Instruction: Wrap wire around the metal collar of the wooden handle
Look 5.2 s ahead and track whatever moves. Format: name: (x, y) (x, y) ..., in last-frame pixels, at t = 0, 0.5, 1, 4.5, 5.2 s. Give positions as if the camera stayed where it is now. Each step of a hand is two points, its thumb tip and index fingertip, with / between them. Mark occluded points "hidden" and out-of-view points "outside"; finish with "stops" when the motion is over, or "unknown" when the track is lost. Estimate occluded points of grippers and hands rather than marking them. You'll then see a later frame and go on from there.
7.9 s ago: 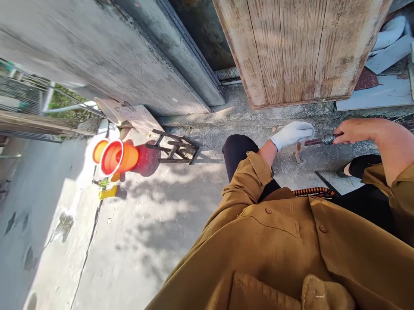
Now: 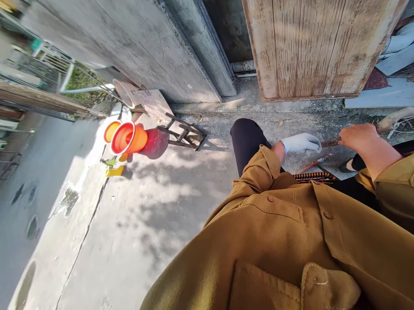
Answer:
wooden handle with metal collar: (340, 141) (347, 120) (330, 115) (335, 106) (351, 82)
right hand: (339, 141)/(343, 143) (341, 119)/(352, 118) (324, 117)/(325, 119) (329, 108)/(336, 118) (341, 88)/(348, 91)

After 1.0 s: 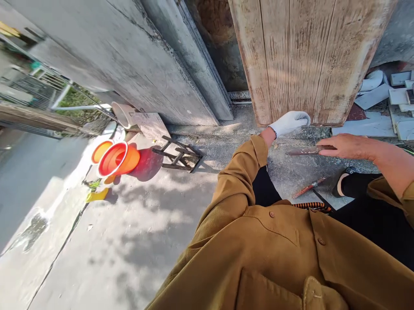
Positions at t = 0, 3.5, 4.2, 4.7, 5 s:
wooden handle with metal collar: (322, 150) (325, 142) (337, 119) (326, 151) (329, 120)
thin metal wire: hidden hidden hidden (316, 145) (319, 122)
left hand: (307, 122)/(309, 127) (312, 130)/(311, 135) (313, 139)/(314, 144) (308, 137)/(309, 142) (314, 127)/(314, 132)
right hand: (317, 152)/(317, 152) (321, 146)/(327, 152) (329, 124)/(335, 126) (324, 157)/(324, 159) (320, 122)/(326, 130)

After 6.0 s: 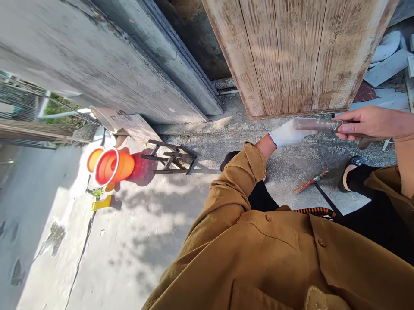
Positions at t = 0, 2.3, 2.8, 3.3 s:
wooden handle with metal collar: (339, 127) hidden (357, 100) (332, 152)
left hand: (320, 129)/(321, 133) (316, 126)/(314, 131) (324, 140)/(317, 147) (312, 127)/(311, 131)

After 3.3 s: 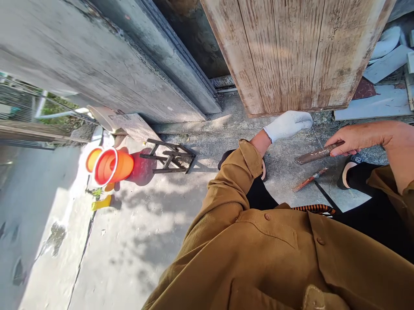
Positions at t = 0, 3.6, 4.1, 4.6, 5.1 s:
wooden handle with metal collar: (331, 150) (332, 126) (342, 114) (353, 100) (336, 115)
thin metal wire: (318, 139) hidden hidden (319, 109) (316, 127)
left hand: (311, 124)/(311, 129) (310, 129)/(311, 132) (315, 134)/(315, 141) (304, 126)/(306, 131) (313, 141)/(308, 148)
right hand: (327, 156)/(333, 154) (323, 128)/(327, 129) unknown

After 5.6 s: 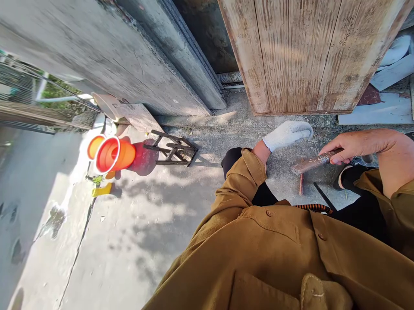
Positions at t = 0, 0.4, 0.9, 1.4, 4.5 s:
wooden handle with metal collar: (327, 158) (345, 107) (327, 152) (375, 90) (337, 130)
left hand: (313, 133)/(311, 138) (321, 141)/(317, 147) (313, 138)/(312, 141) (321, 136)/(315, 142) (319, 134)/(314, 140)
right hand: (329, 164)/(326, 165) (334, 112)/(339, 116) (324, 159)/(319, 161) (364, 87)/(368, 98) (331, 126)/(335, 129)

